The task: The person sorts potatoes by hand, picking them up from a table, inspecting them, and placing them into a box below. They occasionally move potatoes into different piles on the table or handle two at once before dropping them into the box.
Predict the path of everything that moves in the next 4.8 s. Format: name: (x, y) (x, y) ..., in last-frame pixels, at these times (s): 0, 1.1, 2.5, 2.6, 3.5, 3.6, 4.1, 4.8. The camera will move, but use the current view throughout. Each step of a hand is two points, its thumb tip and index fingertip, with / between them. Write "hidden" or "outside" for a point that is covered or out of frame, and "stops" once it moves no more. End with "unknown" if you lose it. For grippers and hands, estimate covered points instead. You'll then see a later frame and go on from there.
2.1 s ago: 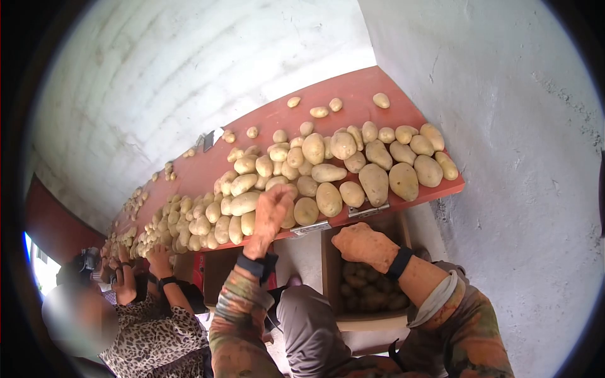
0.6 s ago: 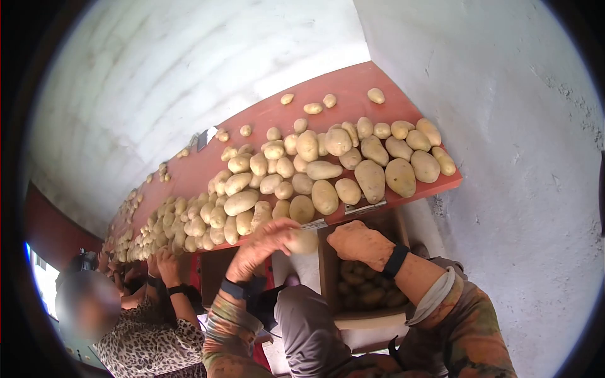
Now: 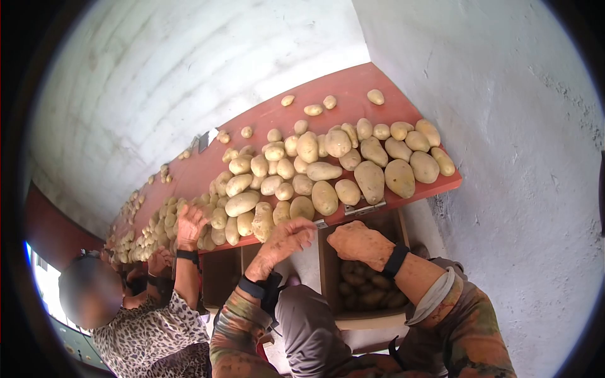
plump yellow potato: (307, 146) (311, 143) (335, 257) (337, 260) hidden hidden hidden hidden
small yellow potato: (275, 152) (275, 152) (275, 152) (275, 152) (275, 152) (275, 152) (272, 149) (261, 162)
left hand: (311, 234)/(316, 230) (315, 149)/(303, 131) (336, 270)/(337, 244) (334, 266)/(335, 243) (272, 193)/(269, 189) (270, 184)/(262, 172) (284, 163)/(279, 142) (280, 181)/(276, 166)
right hand: (344, 247)/(343, 245) (341, 252)/(341, 251) (360, 241)/(359, 237) (357, 240)/(356, 236) (337, 244)/(337, 243) stops

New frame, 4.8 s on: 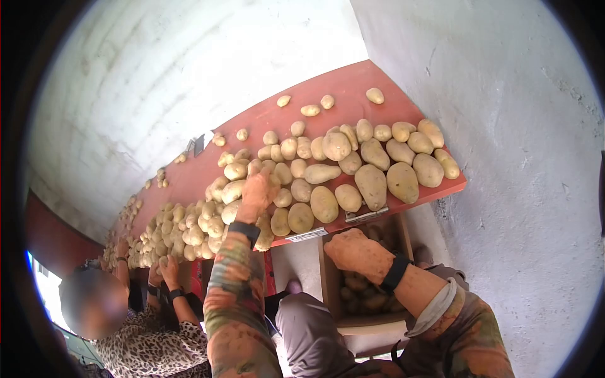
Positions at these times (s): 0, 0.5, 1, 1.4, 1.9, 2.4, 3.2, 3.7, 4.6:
small yellow potato: (255, 168) (315, 260) hidden hidden hidden hidden hidden hidden hidden
oval yellow potato: (255, 171) (255, 171) (255, 171) (255, 171) (257, 168) (256, 166) (320, 276) hidden hidden
left hand: (276, 188)/(271, 172) (323, 263)/(318, 251) (298, 238)/(300, 236) (259, 201)/(254, 194) (265, 175)/(254, 157) (263, 174)/(265, 168) (316, 282)/(322, 264) (254, 220)/(264, 214) (255, 210)/(259, 205)
right hand: (339, 254)/(339, 254) (346, 248)/(345, 246) (347, 251)/(345, 247) (345, 252)/(343, 251) (341, 253)/(342, 253) (341, 253)/(341, 253) (349, 249)/(350, 249) (349, 250)/(349, 249) (364, 252)/(362, 238)

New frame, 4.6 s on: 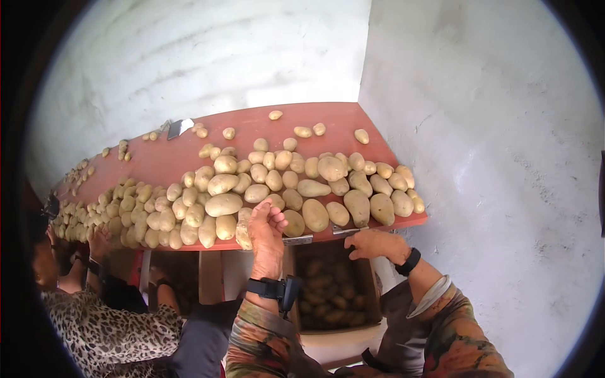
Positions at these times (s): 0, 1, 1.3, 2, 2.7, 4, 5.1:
large round potato: (331, 168) (331, 168) (331, 168) (329, 166) (331, 195) hidden hidden
left hand: (266, 204)/(269, 200) (266, 204)/(270, 199) (252, 202)/(256, 198) (243, 201)/(247, 197) (246, 202)/(250, 197) (264, 197)/(268, 193) (258, 199)/(262, 195)
right hand: (354, 259)/(350, 247) (393, 164)/(386, 147) (343, 161)/(344, 161) (327, 174)/(322, 163) (332, 203)/(324, 181) (326, 173)/(329, 170) (314, 169)/(313, 165)

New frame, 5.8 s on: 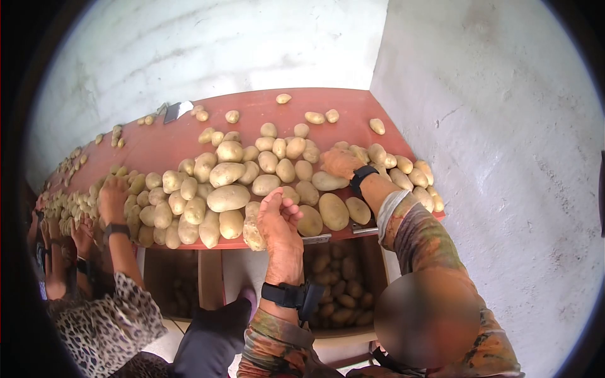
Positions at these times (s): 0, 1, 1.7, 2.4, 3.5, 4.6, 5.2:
small oblong potato: (326, 159) hidden (341, 168) hidden hidden hidden hidden
slender yellow potato: (359, 154) (359, 154) (359, 154) (359, 154) hidden (375, 157) (364, 155)
left hand: (276, 195)/(281, 190) (286, 192)/(289, 188) (281, 193)/(284, 188) (286, 194)/(290, 189) (291, 188)/(299, 186) (300, 192)/(303, 188) (298, 191)/(303, 187)
right hand: (325, 166)/(328, 163) (327, 171)/(326, 163) (346, 155)/(349, 160) (354, 245)/(359, 239) (378, 167)/(370, 156) (360, 182)/(358, 167) (358, 167)/(361, 160)

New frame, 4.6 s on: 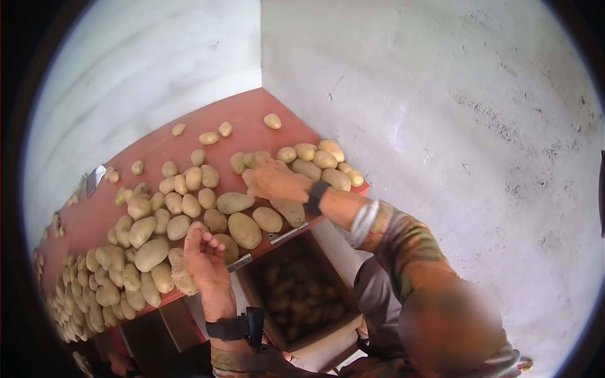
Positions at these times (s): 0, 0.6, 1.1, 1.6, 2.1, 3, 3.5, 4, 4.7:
slender yellow potato: (263, 160) (256, 161) (256, 192) hidden hidden hidden hidden hidden hidden
small tan potato: (207, 198) (207, 198) (207, 198) (207, 198) (207, 198) (207, 198) (207, 198) (194, 186) (286, 274)
left hand: (195, 229)/(198, 224) (193, 230)/(197, 224) (195, 229)/(198, 224) (199, 229)/(202, 223) (198, 229)/(203, 223) (199, 229)/(201, 223) (192, 231)/(196, 226) (186, 234)/(189, 229) (178, 241)/(180, 234)
right hand: (256, 192)/(250, 177) (253, 176)/(255, 167) (268, 203)/(263, 198) (302, 290)/(295, 286) (303, 187)/(300, 179) (224, 160)/(221, 155) (189, 182)/(182, 177) (197, 185)/(190, 177) (278, 280)/(279, 267)

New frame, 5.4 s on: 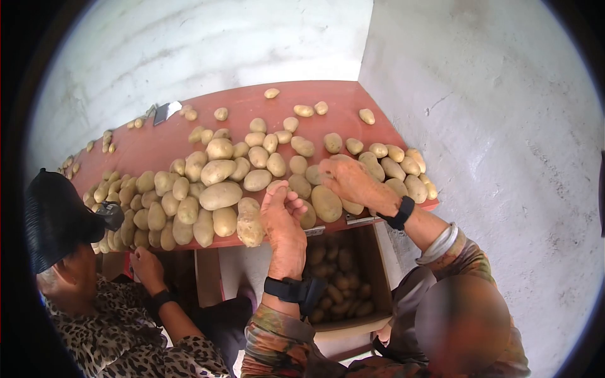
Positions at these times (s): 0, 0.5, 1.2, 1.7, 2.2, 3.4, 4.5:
lumpy tan potato: (302, 146) (299, 144) (315, 140) (330, 230) hidden hidden hidden
smooth egg-shaped potato: (352, 204) (352, 204) (352, 204) (352, 204) (352, 204) (348, 197) (351, 250)
left hand: (282, 187)/(284, 183) (270, 188)/(274, 184) (268, 188)/(271, 184) (266, 188)/(270, 183) (260, 188)/(264, 183) (252, 189)/(255, 184) (269, 185)/(270, 180)
right hand: (326, 179)/(326, 172) (297, 153)/(302, 149) (316, 143)/(314, 138) (347, 223)/(335, 213) (353, 282)/(345, 273) (356, 209)/(350, 194) (359, 255)/(361, 245)

